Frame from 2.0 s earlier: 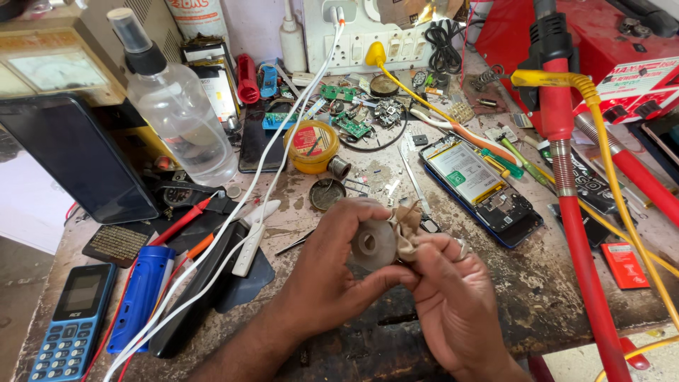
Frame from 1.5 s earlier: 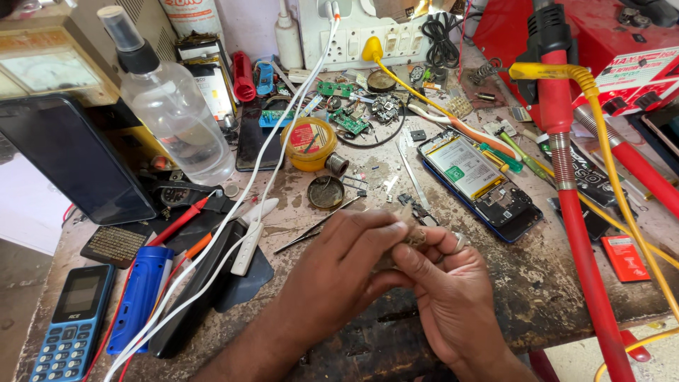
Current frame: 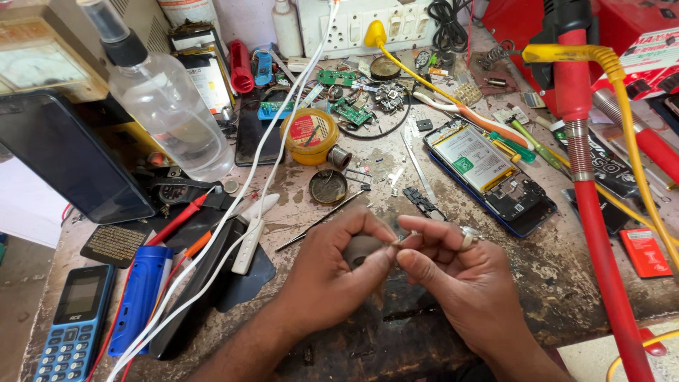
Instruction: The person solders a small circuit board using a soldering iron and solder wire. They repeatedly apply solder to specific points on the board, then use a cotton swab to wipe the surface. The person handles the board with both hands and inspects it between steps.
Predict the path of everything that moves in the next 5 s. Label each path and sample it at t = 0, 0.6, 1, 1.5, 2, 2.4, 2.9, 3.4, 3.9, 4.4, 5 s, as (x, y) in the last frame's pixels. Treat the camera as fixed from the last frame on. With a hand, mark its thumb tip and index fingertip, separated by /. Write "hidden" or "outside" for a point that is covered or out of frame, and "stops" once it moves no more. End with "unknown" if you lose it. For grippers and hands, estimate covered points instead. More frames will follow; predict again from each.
round translucent spool of solder wick: (364, 250) (361, 239) (358, 244) (376, 222) (369, 229) (372, 233) (366, 233) (369, 237) stops
yellow-handled soldering iron: (543, 53) (543, 53) (543, 53) (543, 53) (543, 53) (532, 47) (606, 210) (553, 263) (546, 262) (528, 261) (525, 261)
left hand: (387, 255)/(381, 247) (392, 252)/(389, 228) (385, 251)/(380, 249) (390, 239)/(383, 213) (387, 242)/(376, 217) (387, 249)/(373, 222) (376, 250)/(367, 218) (376, 252)/(370, 219) (377, 252)/(369, 220) (370, 251)/(370, 222) (369, 250)/(371, 221)
right hand: (412, 257)/(405, 232) (422, 246)/(413, 243) (427, 258)/(427, 221) (529, 213)/(532, 178) (526, 97)/(583, 60) (531, 50)/(540, 46) (618, 229)/(618, 225) (599, 273)/(598, 261) (600, 269)/(589, 257) (572, 264)/(575, 256) (574, 260)/(569, 256)

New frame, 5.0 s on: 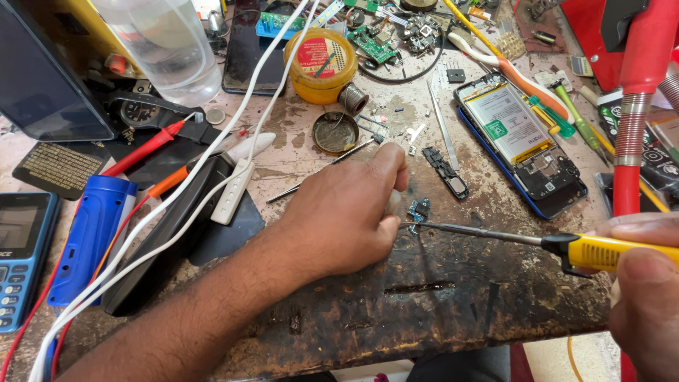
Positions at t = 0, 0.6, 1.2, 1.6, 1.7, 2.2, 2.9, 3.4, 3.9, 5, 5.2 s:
yellow-handled soldering iron: (590, 253) (597, 234) (592, 241) (586, 233) (581, 226) (574, 219) stops
left hand: (387, 215)/(394, 180) (390, 217)/(393, 180) (389, 217)/(390, 180) (387, 216)/(391, 181) (387, 217)/(393, 184) (387, 219)/(401, 201) (386, 221)/(403, 205) (387, 221)/(404, 205) (386, 223)/(404, 205) (377, 229)/(405, 210) (378, 229)/(407, 209)
right hand: (646, 258)/(624, 251) (662, 233)/(622, 234) (657, 239)/(625, 234) (635, 231)/(613, 224) (626, 218)/(611, 215) (617, 209)/(607, 202) (609, 211)/(602, 204) (612, 213)/(603, 207) (614, 206)/(605, 203) (613, 207)/(605, 208) (613, 209)/(602, 209)

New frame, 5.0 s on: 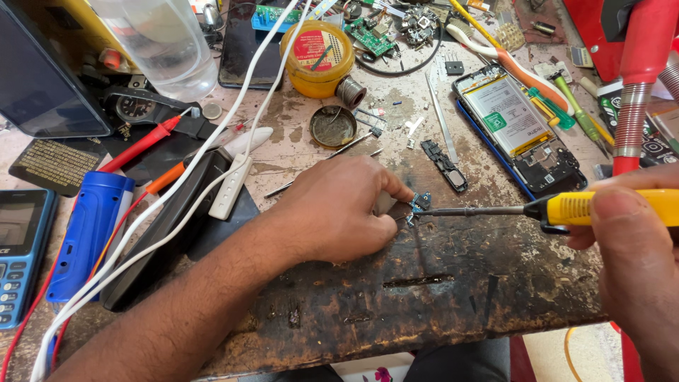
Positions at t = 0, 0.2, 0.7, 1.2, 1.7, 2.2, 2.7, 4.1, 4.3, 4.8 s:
round translucent spool of solder wick: (384, 203) (383, 203) (379, 198) (381, 203) (379, 202) (380, 203) (383, 203) (387, 214) stops
yellow-handled soldering iron: (568, 209) (570, 211) (617, 216) (590, 223) (581, 220) (576, 215) (581, 214) (581, 225) stops
left hand: (375, 223)/(403, 203) (375, 222)/(405, 202) (379, 218)/(393, 208) (381, 222)/(390, 217) (380, 223)/(389, 217) (379, 223)/(387, 218) (379, 219)/(385, 214) (390, 233)/(409, 196) (391, 236)/(410, 196) (389, 240)/(404, 200)
right hand: (612, 198)/(604, 199) (612, 199)/(601, 199) (676, 202)/(633, 217) (649, 216)/(615, 226) (637, 217)/(611, 218) (625, 202)/(607, 211) (630, 199)/(604, 216) (636, 218)/(616, 225) stops

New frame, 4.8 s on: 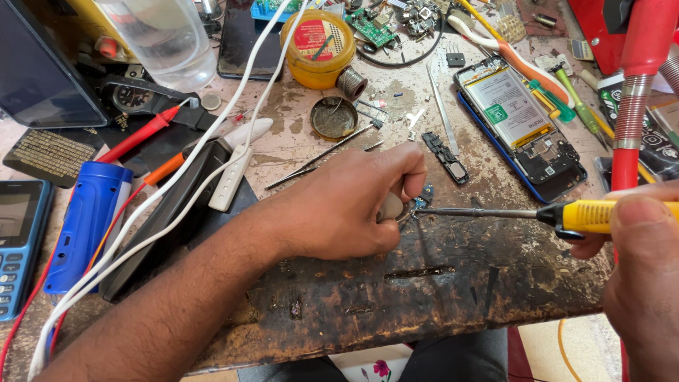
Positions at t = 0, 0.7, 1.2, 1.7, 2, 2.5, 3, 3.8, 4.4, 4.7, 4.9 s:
right hand: (637, 207)/(612, 217) (639, 210)/(618, 206) (631, 206)/(617, 199) (626, 205)/(613, 208) (629, 206)/(615, 204) (632, 203)/(613, 213) (631, 198)/(611, 212) (633, 199)/(613, 208) (634, 191)/(616, 204) stops

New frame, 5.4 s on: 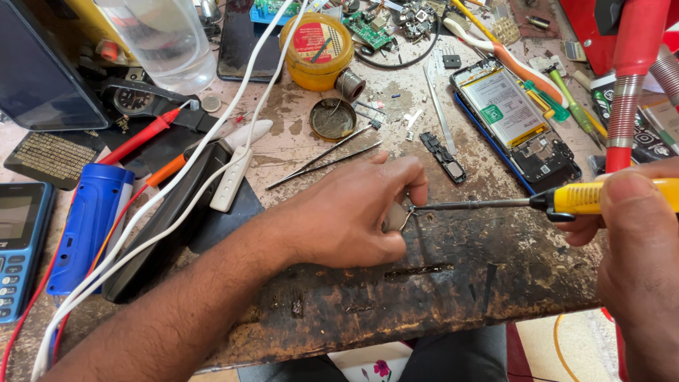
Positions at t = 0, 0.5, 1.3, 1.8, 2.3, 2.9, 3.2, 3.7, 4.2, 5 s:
round translucent spool of solder wick: (395, 218) (393, 220) (394, 223) (396, 221) (388, 212) (395, 199) (402, 208) (390, 195) (382, 193) (372, 208)
small blue circuit board: (410, 204) (409, 207) (411, 209) (413, 208) (421, 202) (421, 194) stops
yellow-handled soldering iron: (574, 198) (572, 204) (573, 210) (590, 217) (606, 212) (633, 245) (554, 188) (614, 198) (641, 268) (612, 275)
left hand: (395, 241)/(413, 199) (395, 242)/(413, 201) (394, 246)/(412, 204) (397, 243)/(415, 200) (392, 233)/(408, 193) (399, 222)/(421, 172) (411, 229)/(440, 177) (398, 213)/(415, 162) (387, 212)/(387, 169) (388, 219)/(376, 186)
right hand: (625, 181)/(607, 186) (626, 192)/(606, 202) (623, 194)/(603, 202) (647, 202)/(607, 214) (662, 212)/(621, 222) (582, 246)/(586, 235) (476, 232)/(520, 216) (560, 233)/(587, 214) (637, 275)/(662, 260) (625, 278)/(641, 262)

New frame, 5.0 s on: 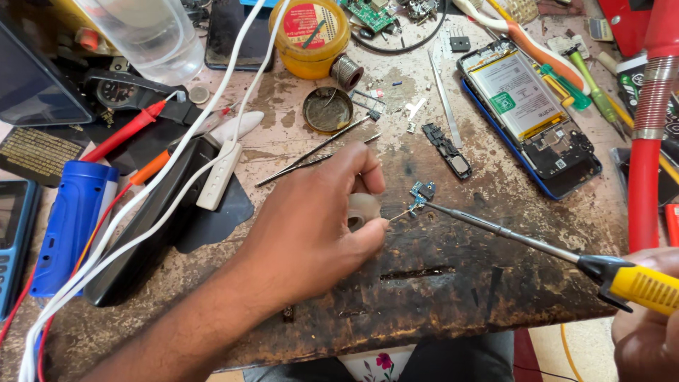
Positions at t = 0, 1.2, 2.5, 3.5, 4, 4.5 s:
yellow-handled soldering iron: (631, 283) (597, 269) (589, 264) (592, 234) stops
left hand: (380, 224)/(368, 187) (375, 228)/(367, 190) (374, 229)/(372, 191) (374, 235)/(398, 184) (373, 235)/(402, 185) (370, 236)/(404, 186)
right hand: (647, 288)/(666, 271) (644, 296)/(649, 274) (659, 289)/(647, 278) (652, 223)/(619, 245) (649, 238)/(617, 241) (649, 224)/(622, 241)

